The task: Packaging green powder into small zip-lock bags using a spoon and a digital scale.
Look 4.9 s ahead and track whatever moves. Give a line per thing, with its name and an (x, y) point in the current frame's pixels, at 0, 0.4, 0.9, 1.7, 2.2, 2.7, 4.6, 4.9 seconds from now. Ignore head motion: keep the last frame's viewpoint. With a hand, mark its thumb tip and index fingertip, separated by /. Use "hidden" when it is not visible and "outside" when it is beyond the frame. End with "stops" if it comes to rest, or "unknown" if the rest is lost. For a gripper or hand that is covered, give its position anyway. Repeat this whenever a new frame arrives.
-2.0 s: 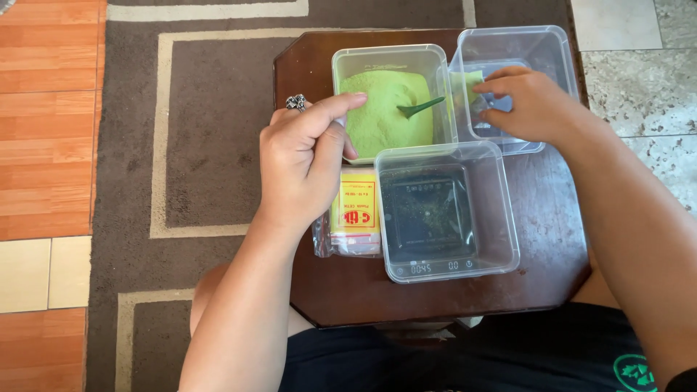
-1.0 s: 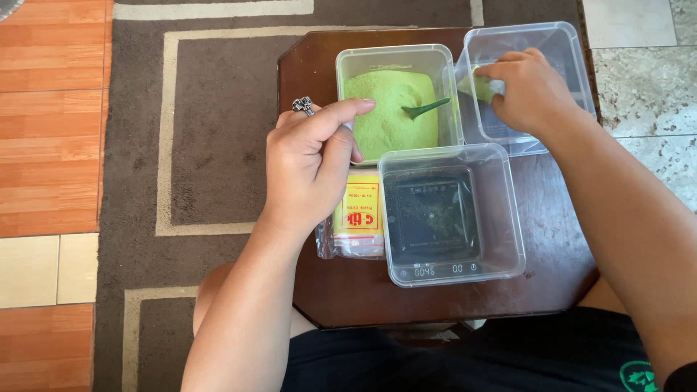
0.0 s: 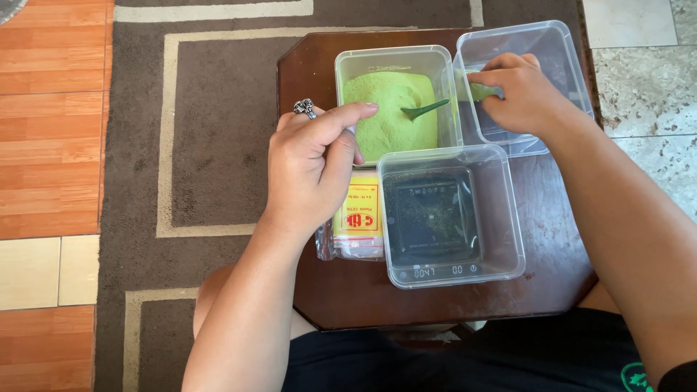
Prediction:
left hand: (336, 129)/(374, 116) (337, 129)/(375, 117) (338, 130)/(377, 117) (301, 140)/(308, 127) (301, 190)/(315, 182) (344, 199)/(314, 141) (323, 198)/(326, 155) (325, 201)/(326, 159)
right hand: (495, 97)/(468, 78) (503, 86)/(476, 80) (514, 77)/(484, 75) (543, 148)/(536, 138) unknown

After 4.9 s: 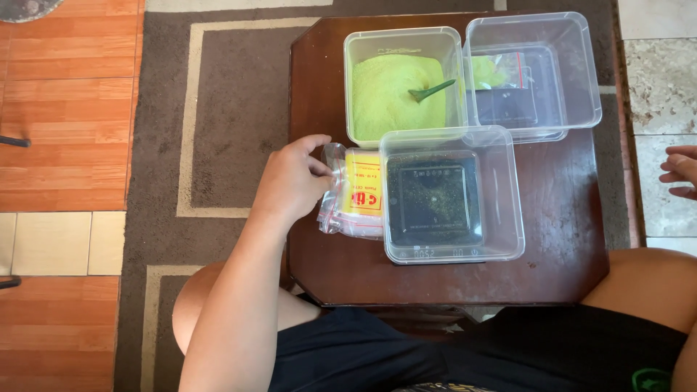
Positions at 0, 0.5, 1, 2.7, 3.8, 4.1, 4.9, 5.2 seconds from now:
small clear zip-lock bag with red seal: hidden hidden hidden (311, 132) (455, 93) (422, 64) (392, 121) (387, 123)
left hand: (326, 179)/(329, 140) (332, 185)/(327, 134) (308, 172)/(298, 122) (310, 129)/(289, 95) (376, 116)/(371, 102) (352, 110)/(309, 44) (410, 165)/(405, 78) (391, 137)/(398, 89)

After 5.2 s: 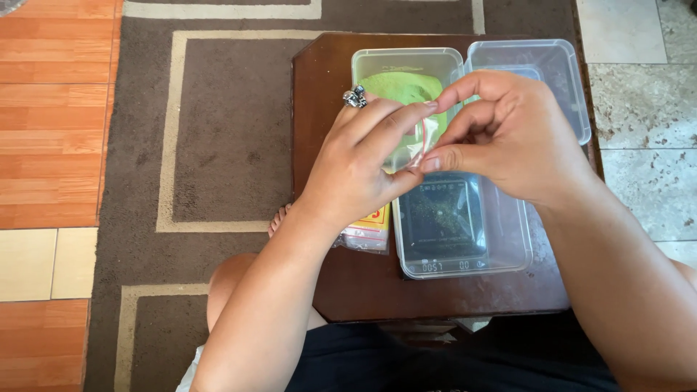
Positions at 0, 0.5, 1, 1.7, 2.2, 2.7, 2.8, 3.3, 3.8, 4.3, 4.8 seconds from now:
small clear zip-lock bag with red seal: (415, 142) (411, 137) (413, 147) (408, 144) (405, 136) (408, 131) (409, 131) (401, 127) (376, 108) (390, 107) (402, 109)
green plastic spoon: (439, 108) (439, 108) (439, 108) (439, 108) (439, 108) (439, 108) (439, 108) (439, 108) (436, 107) (443, 89) (470, 82)
left hand: (415, 155)/(431, 109) (424, 156)/(415, 108) (426, 169)/(421, 114) (425, 152)/(416, 123) (418, 142)/(409, 115) (426, 139)/(410, 112) (418, 141)/(411, 111) (412, 145)/(406, 97) (401, 134)/(379, 82) (404, 125)/(389, 89) (417, 129)/(396, 87)
right hand: (418, 162)/(431, 119) (428, 140)/(448, 105) (429, 146)/(442, 104) (433, 140)/(442, 124) (416, 144)/(412, 128) (428, 149)/(405, 122) (429, 149)/(406, 122) (451, 123)/(440, 99) (455, 103)/(450, 97) (470, 84)/(466, 88) (527, 61)/(524, 64)

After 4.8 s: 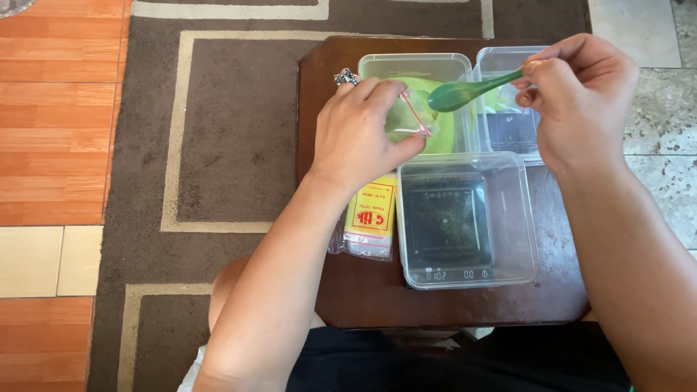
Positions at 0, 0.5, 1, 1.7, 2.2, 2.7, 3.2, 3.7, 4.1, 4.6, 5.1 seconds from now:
small clear zip-lock bag with red seal: (407, 115) (412, 122) (414, 120) (404, 113) (409, 123) (394, 111) (377, 102) (382, 101) (397, 109) stops
green plastic spoon: (477, 88) (455, 106) (428, 113) (417, 133) (403, 127) (429, 104) (447, 88) (438, 96) (450, 101) (441, 110) (458, 96)
left hand: (422, 136)/(402, 93) (419, 145)/(405, 105) (426, 142)/(420, 88) (419, 138)/(420, 77) (421, 139)/(422, 98) (416, 131)/(405, 81) (405, 121)/(389, 78) (396, 124)/(386, 90) (409, 127)/(403, 66) (420, 121)/(410, 74) (411, 129)/(396, 86)
right hand: (537, 69)/(533, 71) (514, 89)/(506, 82) (461, 103)/(457, 104) (439, 121)/(438, 129) (432, 113)/(427, 119) unknown

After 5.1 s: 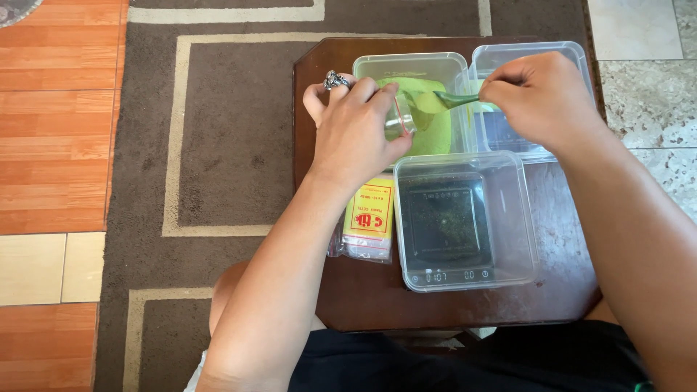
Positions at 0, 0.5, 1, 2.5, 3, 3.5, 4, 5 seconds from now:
small clear zip-lock bag with red seal: (397, 114) (401, 115) (404, 110) (388, 110) (390, 110) (392, 111) (380, 100) (351, 87)
green plastic spoon: (453, 99) (442, 105) (417, 101) (439, 107) (443, 93) (411, 101) (410, 74) (441, 127)
left hand: (408, 132)/(392, 89) (416, 138)/(396, 85) (420, 130)/(396, 80) (398, 124)/(385, 70) (403, 132)/(386, 73) (407, 132)/(387, 71) (407, 107)/(382, 55) (389, 88)/(359, 49)
right hand: (492, 91)/(481, 105) (478, 95)/(470, 109) (433, 92)/(431, 100) (479, 89)/(468, 105) (485, 74)/(477, 90) (448, 83)/(438, 93) (474, 57)/(471, 59) (396, 152)/(407, 108)

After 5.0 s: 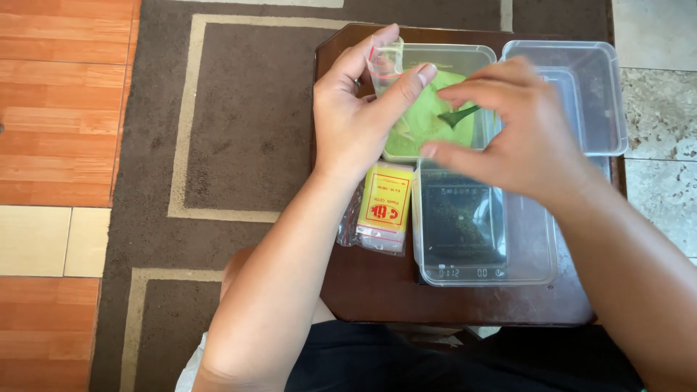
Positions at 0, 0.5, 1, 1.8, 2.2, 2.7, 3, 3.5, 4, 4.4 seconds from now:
small clear zip-lock bag with red seal: (387, 70) (466, 72) (490, 101) (505, 98) (501, 95) (490, 102) (498, 114) (503, 144) (501, 168) (499, 166)
left hand: (428, 73)/(398, 31) (442, 124)/(439, 65) (466, 139)/(471, 115) (466, 147)/(473, 103) (461, 140)/(465, 98) (466, 139)/(466, 106) (471, 144)/(471, 110) (479, 156)/(479, 149) (491, 180)/(493, 159) (486, 170)/(481, 169)
right hand: (425, 141)/(440, 96) (450, 125)/(448, 92) (486, 157)/(490, 121) (498, 135)/(499, 118) (492, 164)/(499, 106) (484, 162)/(488, 116) (489, 169)/(493, 122) (517, 155)/(518, 135) (510, 175)/(512, 165) (513, 178)/(512, 166)

